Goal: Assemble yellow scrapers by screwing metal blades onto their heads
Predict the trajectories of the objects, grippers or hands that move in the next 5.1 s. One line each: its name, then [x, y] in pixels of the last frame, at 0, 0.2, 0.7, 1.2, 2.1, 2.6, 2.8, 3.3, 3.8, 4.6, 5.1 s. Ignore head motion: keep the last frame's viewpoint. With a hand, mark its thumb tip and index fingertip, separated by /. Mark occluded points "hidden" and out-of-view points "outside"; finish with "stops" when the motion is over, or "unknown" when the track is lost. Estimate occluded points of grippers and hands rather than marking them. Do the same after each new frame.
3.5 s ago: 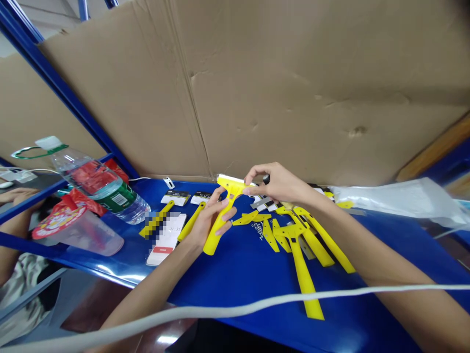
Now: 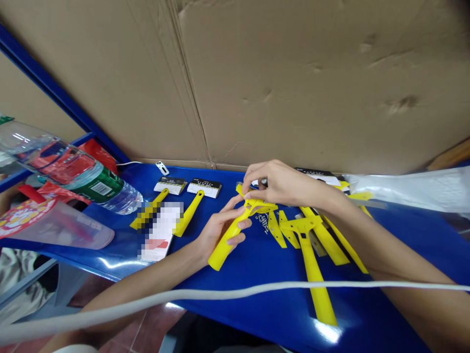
black and yellow screwdriver: [264, 181] [265, 180] [270, 177] [270, 178] [298, 141] [278, 153] [277, 152] [262, 163] [265, 163] [267, 159] [270, 159]
left hand: [246, 208]/[247, 196] [248, 210]/[248, 197] [252, 212]/[249, 199] [255, 217]/[252, 204] [245, 208]/[246, 192] [246, 209]/[246, 190] [245, 209]/[246, 192] [244, 207]/[243, 194] [244, 208]/[246, 193] [241, 206]/[244, 189] [240, 205]/[243, 188]
right hand: [246, 194]/[246, 198] [248, 196]/[248, 197] [252, 198]/[253, 197] [254, 202]/[257, 198] [283, 138]/[286, 124] [263, 152]/[269, 140] [263, 151]/[267, 142] [251, 178]/[239, 158] [254, 182]/[247, 159] [252, 178]/[244, 145] [252, 179]/[242, 133]

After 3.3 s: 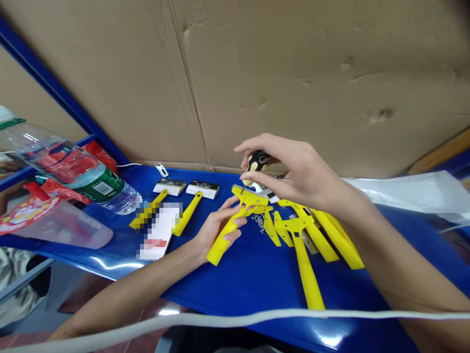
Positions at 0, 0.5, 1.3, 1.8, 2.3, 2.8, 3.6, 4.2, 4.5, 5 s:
black and yellow screwdriver: [256, 164] [259, 164] [261, 160] [263, 160] [261, 160] [260, 165] [264, 166] [266, 163] [267, 163] [264, 167]
right hand: [246, 176]/[236, 159] [249, 181]/[243, 160] [248, 177]/[241, 148] [248, 178]/[238, 137] [247, 186]/[241, 130] [251, 188]/[243, 123] [254, 184]/[241, 146] [251, 183]/[243, 144] [254, 183]/[243, 146] [256, 185]/[242, 157]

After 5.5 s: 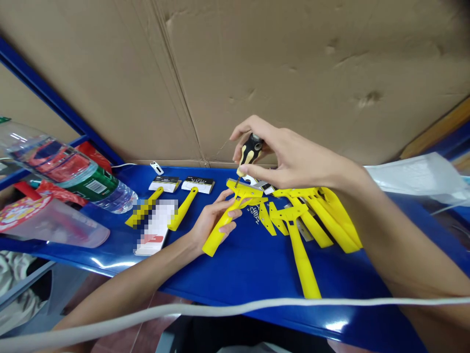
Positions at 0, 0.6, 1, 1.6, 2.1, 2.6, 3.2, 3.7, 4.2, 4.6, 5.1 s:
yellow scraper: [229, 214] [230, 216] [230, 217] [225, 208] [206, 198] [206, 199] [212, 200] [213, 202] [215, 203] [216, 204] [219, 206]
black and yellow screwdriver: [249, 155] [247, 155] [248, 154] [256, 139] [299, 114] [275, 128] [252, 144] [252, 148] [256, 149] [257, 152] [256, 153]
left hand: [234, 201]/[237, 186] [235, 201]/[235, 189] [236, 203]/[234, 193] [231, 195]/[226, 184] [208, 187]/[202, 173] [209, 185]/[205, 173] [216, 185]/[212, 176] [218, 187]/[214, 177] [220, 189]/[216, 181] [222, 191]/[220, 179] [225, 192]/[222, 180]
right hand: [243, 172]/[229, 149] [243, 168]/[237, 152] [240, 170]/[244, 153] [236, 155]/[250, 130] [268, 118]/[295, 99] [248, 137]/[272, 123] [246, 159]/[233, 132] [247, 163]/[238, 147] [246, 161]/[246, 154] [246, 164]/[246, 157] [249, 170]/[245, 154]

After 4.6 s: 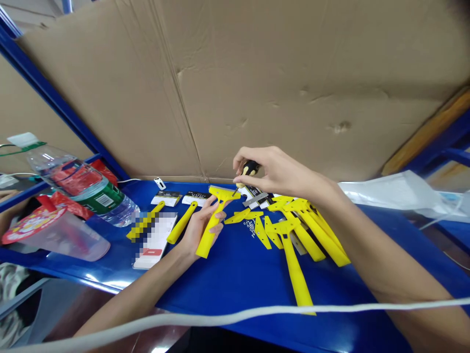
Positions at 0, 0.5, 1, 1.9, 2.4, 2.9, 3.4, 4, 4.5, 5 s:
black and yellow screwdriver: [248, 171] [247, 172] [247, 171] [251, 167] [252, 167] [246, 168] [245, 166] [242, 165] [247, 161] [252, 152]
right hand: [239, 180]/[239, 174] [242, 185]/[238, 172] [241, 183]/[239, 173] [240, 180]/[246, 170] [243, 179]/[244, 171] [243, 182]/[233, 165] [240, 180]/[236, 164] [239, 180]/[233, 164] [240, 176]/[239, 161] [239, 157]/[246, 138]

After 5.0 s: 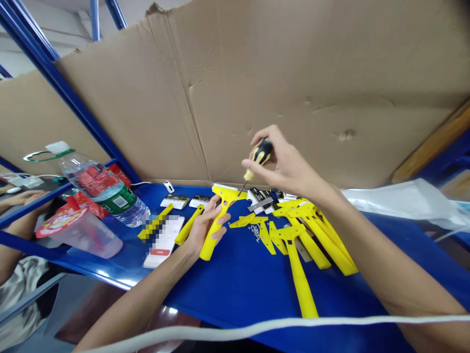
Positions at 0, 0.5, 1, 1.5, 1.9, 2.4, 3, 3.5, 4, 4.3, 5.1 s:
yellow scraper: [218, 218] [199, 209] [198, 201] [192, 199] [204, 206] [204, 211] [206, 220] [204, 222] [214, 236] [215, 224] [205, 223]
black and yellow screwdriver: [257, 160] [266, 173] [262, 187] [267, 167] [266, 170] [260, 175] [257, 174] [256, 180] [241, 190] [254, 176] [252, 190]
black and white card sleeve: hidden [252, 197] [251, 198] [250, 175] [247, 181] [244, 195] [229, 192] [203, 205] [207, 206] [222, 193] [220, 202]
left hand: [222, 207]/[218, 198] [199, 204]/[196, 187] [198, 192]/[194, 178] [192, 188]/[191, 184] [208, 194]/[205, 189] [212, 192]/[206, 195] [216, 193]/[212, 196] [212, 196]/[209, 202] [231, 214]/[229, 215] [222, 201]/[227, 205] [207, 189]/[223, 196]
right hand: [244, 165]/[251, 147] [256, 182]/[262, 177] [256, 199]/[258, 191] [257, 176]/[260, 174] [256, 180]/[262, 179] [249, 187]/[248, 183] [241, 184]/[245, 182] [240, 202]/[238, 191] [226, 202]/[229, 200] [239, 190]/[243, 187] [246, 197]/[240, 201]

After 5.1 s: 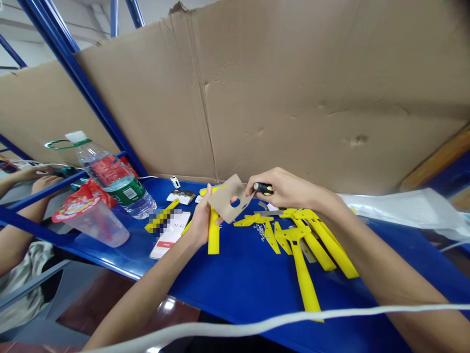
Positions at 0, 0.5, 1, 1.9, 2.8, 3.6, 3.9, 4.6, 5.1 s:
yellow scraper: [214, 218] [188, 183] [236, 156] [232, 151] [252, 186] [252, 197] [240, 200] [242, 217] [235, 212]
black and yellow screwdriver: [263, 188] [265, 192] [276, 179] [282, 164] [290, 158] [287, 157] [284, 166] [277, 174] [263, 176]
black and white card sleeve: [231, 198] [237, 200] [242, 194] [251, 173] [256, 166] [253, 168] [246, 174] [250, 190] [244, 191]
left hand: [218, 185]/[232, 193] [177, 155]/[195, 161] [237, 127]/[246, 127] [231, 132]/[222, 121] [256, 165]/[264, 159] [261, 190]/[242, 166] [242, 181]/[243, 186] [253, 206]/[244, 223] [234, 225]/[232, 213]
right hand: [257, 195]/[250, 198] [260, 201]/[258, 204] [266, 187]/[270, 189] [264, 171]/[271, 168] [272, 162]/[278, 159] [263, 169]/[270, 163] [261, 177]/[260, 165] [259, 187]/[263, 186] [248, 186]/[249, 182]

